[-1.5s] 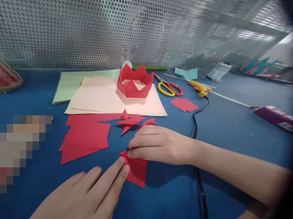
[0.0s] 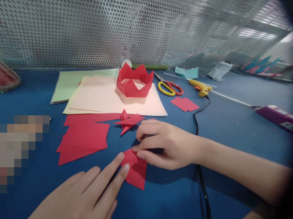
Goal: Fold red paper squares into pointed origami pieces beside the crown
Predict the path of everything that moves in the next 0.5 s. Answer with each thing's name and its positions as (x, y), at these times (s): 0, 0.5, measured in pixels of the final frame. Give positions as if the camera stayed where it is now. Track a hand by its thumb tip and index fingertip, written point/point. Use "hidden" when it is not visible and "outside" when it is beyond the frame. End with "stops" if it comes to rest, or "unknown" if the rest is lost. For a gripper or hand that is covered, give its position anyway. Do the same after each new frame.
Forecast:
left hand: (103, 189)/(128, 168) (106, 197)/(123, 168)
right hand: (139, 153)/(135, 155) (124, 190)/(127, 169)

